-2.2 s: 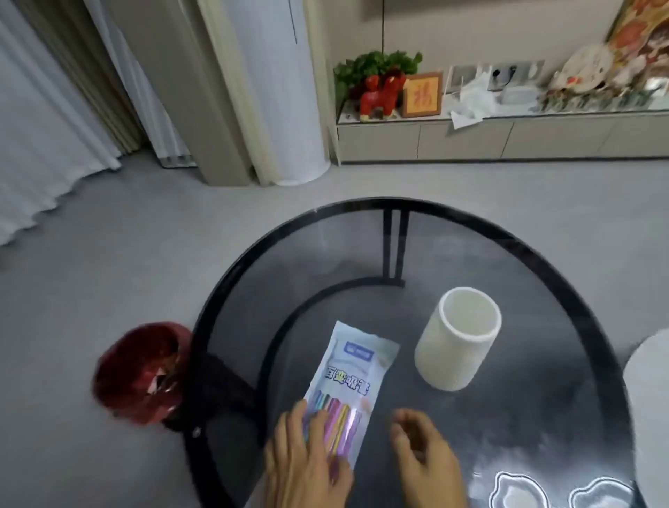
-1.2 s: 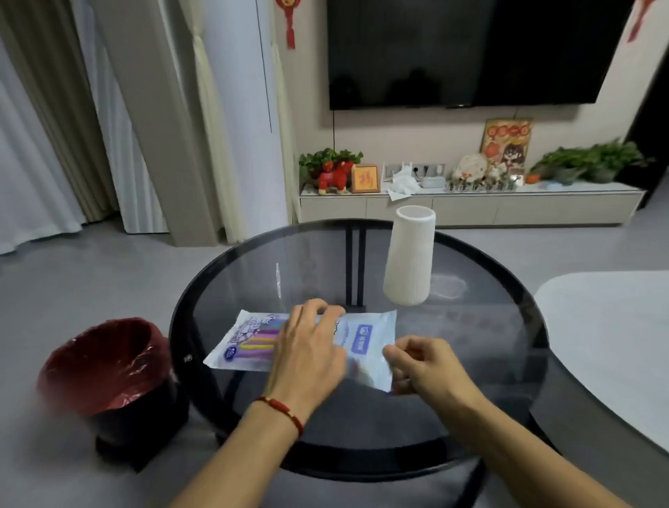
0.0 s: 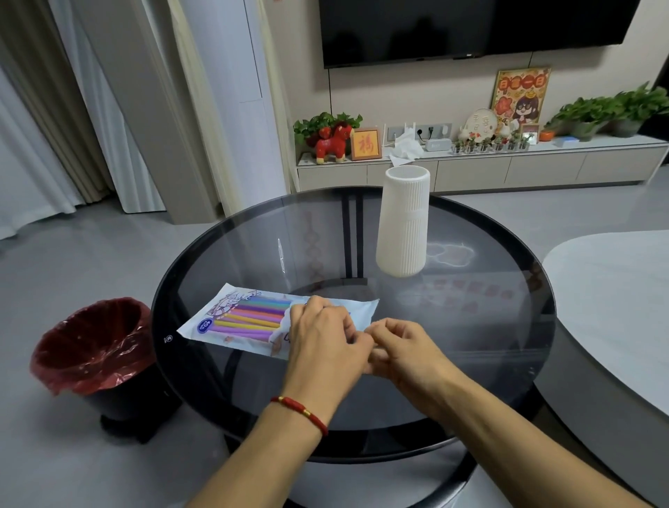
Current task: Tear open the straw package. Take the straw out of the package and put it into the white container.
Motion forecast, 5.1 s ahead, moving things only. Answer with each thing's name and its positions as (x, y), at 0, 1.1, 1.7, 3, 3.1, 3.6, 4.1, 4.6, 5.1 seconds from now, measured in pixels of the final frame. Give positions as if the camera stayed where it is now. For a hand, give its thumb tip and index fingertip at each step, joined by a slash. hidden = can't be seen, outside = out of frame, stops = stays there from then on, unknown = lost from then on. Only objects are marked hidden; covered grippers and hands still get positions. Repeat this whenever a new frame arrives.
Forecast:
light blue straw package: (277, 325) (272, 336) (276, 343) (244, 360) (237, 360) (241, 361) (233, 361) (234, 360) (248, 353)
bunch of purple, orange and yellow straws: hidden hidden hidden (365, 327) (369, 328) (407, 308) (451, 284) (447, 247) (484, 237)
left hand: (361, 329)/(352, 341) (339, 351)/(332, 323) (356, 379)/(362, 293) (364, 345)/(362, 324) (354, 343)/(351, 330) (359, 331)/(352, 328) (368, 343)/(356, 334) (366, 345)/(357, 332) (371, 331)/(366, 324)
right hand: (363, 336)/(358, 344) (362, 351)/(377, 374) (381, 349)/(395, 378) (366, 328)/(368, 326) (388, 316)/(388, 315) (382, 293)/(374, 305) (415, 286)/(410, 297) (427, 263)/(441, 287) (436, 255)/(435, 271)

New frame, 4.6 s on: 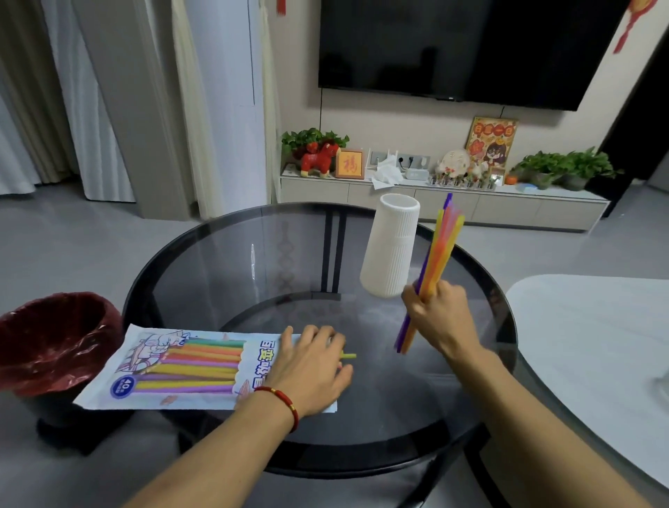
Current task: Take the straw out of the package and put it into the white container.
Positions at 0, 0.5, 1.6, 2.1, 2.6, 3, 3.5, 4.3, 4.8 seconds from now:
light blue straw package: (214, 369) (229, 362) (226, 363) (230, 362) (239, 367) (233, 370) (229, 368) (207, 377) (199, 382)
bunch of purple, orange and yellow straws: (431, 274) (464, 269) (404, 189) (411, 189) stops
bunch of yellow, lilac and red straws: hidden hidden hidden hidden hidden (364, 345) (361, 341) (373, 337) (388, 324)
left hand: (349, 362)/(339, 348) (354, 348)/(348, 341) (356, 347)/(349, 327) (340, 407)/(326, 314) (349, 386)/(338, 314) (342, 392)/(327, 315) (337, 393)/(339, 324) (334, 350)/(325, 346) (334, 348)/(319, 346)
right hand: (411, 288)/(423, 311) (420, 281)/(419, 296) (395, 175)/(403, 176) (444, 233)/(428, 236) (347, 345)/(345, 343) (371, 347)/(364, 335) (374, 334)/(368, 332) (407, 317)/(402, 320) (383, 312)/(377, 321)

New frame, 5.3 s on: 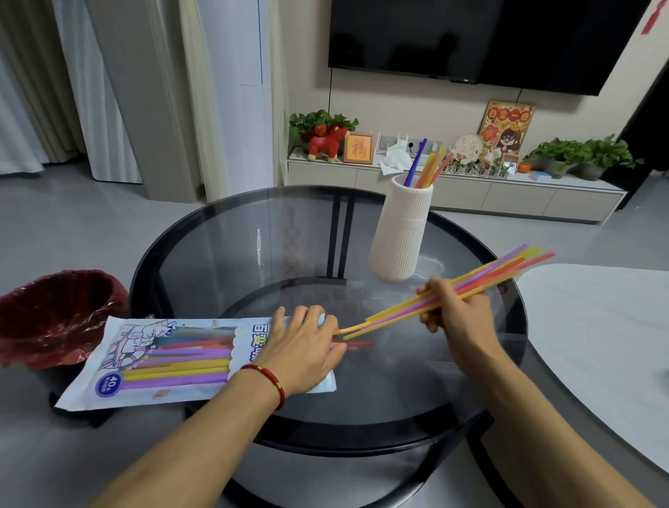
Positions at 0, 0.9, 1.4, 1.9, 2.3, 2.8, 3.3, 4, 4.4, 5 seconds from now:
light blue straw package: (204, 360) (205, 359) (232, 354) (235, 355) (236, 354) (235, 353) (239, 350) (247, 347) (221, 356) (207, 358)
bunch of yellow, lilac and red straws: (444, 293) (417, 254) (469, 238) (499, 121) (421, 161) (416, 170) stops
bunch of red, purple, orange and blue straws: hidden hidden hidden hidden hidden hidden hidden hidden (371, 328) (396, 311)
left hand: (341, 340)/(328, 336) (342, 340)/(338, 339) (364, 333)/(362, 321) (361, 320)/(360, 298) (360, 321)/(357, 296) (364, 324)/(356, 299) (347, 384)/(337, 298) (348, 375)/(348, 296) (360, 361)/(350, 306) (342, 328)/(333, 326)
right hand: (433, 283)/(420, 295) (399, 269)/(399, 287) (425, 244)/(414, 257) (452, 141)/(442, 155) (408, 146)/(421, 164) (405, 150)/(415, 131) (419, 295)/(410, 292) (367, 321)/(364, 322) (380, 322)/(385, 320) (441, 276)/(421, 291)

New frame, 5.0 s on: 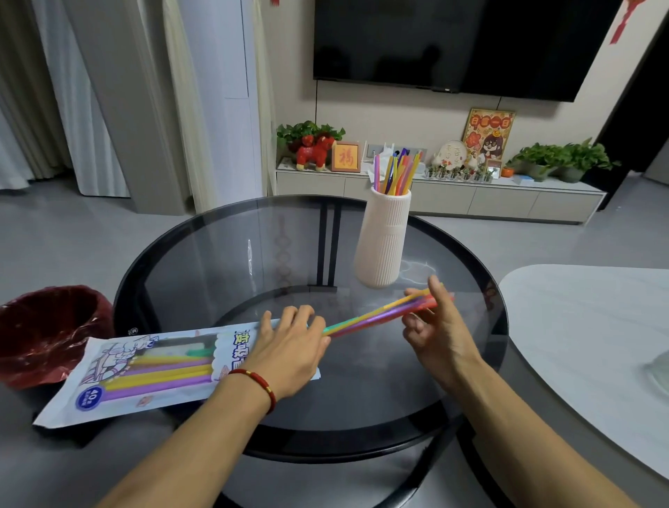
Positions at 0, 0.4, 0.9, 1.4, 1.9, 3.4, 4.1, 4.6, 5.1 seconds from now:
light blue straw package: (190, 369) (189, 371) (187, 370) (188, 371) (218, 352) (219, 350) (227, 348) (230, 316) (230, 310)
bunch of red, purple, orange and blue straws: (378, 315) (405, 307) (466, 280) (417, 272) (506, 171) (389, 176) (396, 174) stops
left hand: (325, 334)/(317, 332) (325, 338)/(319, 336) (330, 347)/(325, 344) (331, 350)/(327, 340) (347, 329)/(349, 312) (333, 323)/(339, 289) (322, 373)/(320, 297) (287, 348)/(335, 294) (281, 349)/(337, 286)
right hand: (420, 279)/(402, 294) (408, 286)/(399, 301) (434, 276)/(427, 291) (388, 290)/(391, 304) (442, 171)/(438, 177) (382, 170)/(392, 137) (369, 318)/(367, 337) (339, 332)/(340, 334) (337, 332)/(336, 335)

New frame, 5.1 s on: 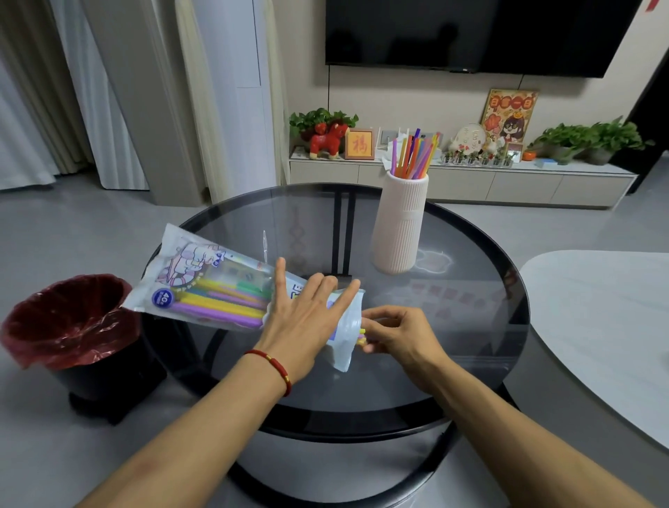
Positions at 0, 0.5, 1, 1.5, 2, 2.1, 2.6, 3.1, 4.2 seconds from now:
light blue straw package: (249, 295) (244, 316) (244, 315) (250, 316) (242, 320) stops
bunch of teal, yellow and purple straws: hidden (364, 312) (399, 302) (424, 287) (453, 230) (427, 243) (458, 267) (534, 124) (408, 150)
left hand: (299, 335)/(353, 272) (289, 346)/(341, 280) (350, 329)/(341, 302) (352, 314)/(356, 308) (345, 312)/(346, 308) (346, 312)/(348, 306) (346, 315)/(356, 305) (348, 299)/(368, 283) (345, 303)/(354, 277)
right hand: (354, 317)/(353, 321) (383, 312)/(382, 311) (422, 291)/(414, 291) (392, 276)/(385, 288) (420, 248)/(426, 259) (405, 262)/(409, 262) (415, 286)/(405, 305) (451, 148)/(446, 155) (399, 152)/(411, 129)

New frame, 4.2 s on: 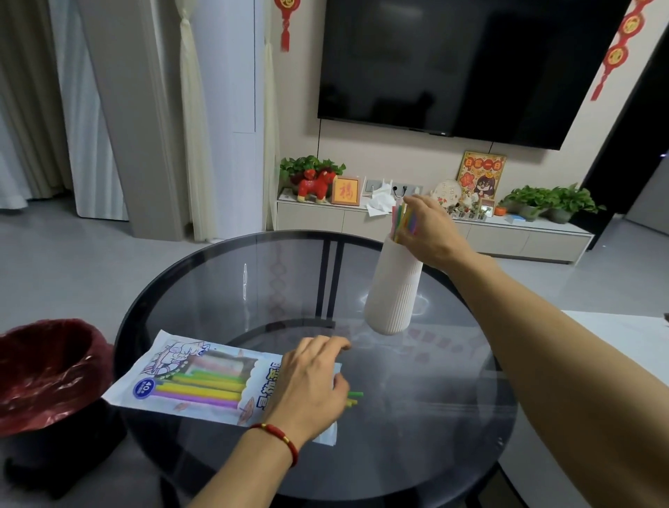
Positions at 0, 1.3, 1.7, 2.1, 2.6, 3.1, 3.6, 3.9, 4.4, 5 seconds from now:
light blue straw package: (230, 384) (242, 351) (228, 372) (245, 384) (216, 382) (214, 383) (224, 386) (215, 388) (212, 384) (202, 387)
bunch of yellow, green and blue straws: hidden (360, 386) (353, 385) (357, 379) (359, 376) (386, 365) (397, 361) (408, 356) (426, 308) (407, 312)
left hand: (341, 371)/(350, 342) (285, 382)/(354, 339) (266, 395)/(329, 333) (303, 424)/(334, 340) (321, 385)/(327, 361) (326, 377)/(322, 372) (332, 379)/(332, 372) (330, 386)/(328, 382) (329, 384)/(327, 377) (358, 357)/(354, 337)
right hand: (396, 220)/(406, 199) (337, 382)/(334, 388) (358, 376)/(356, 377) (366, 371)/(365, 365) (381, 369)/(379, 362) (428, 335)/(405, 345) (361, 357)/(346, 363) (374, 349)/(365, 366) (402, 329)/(404, 351) (380, 357)/(383, 379)

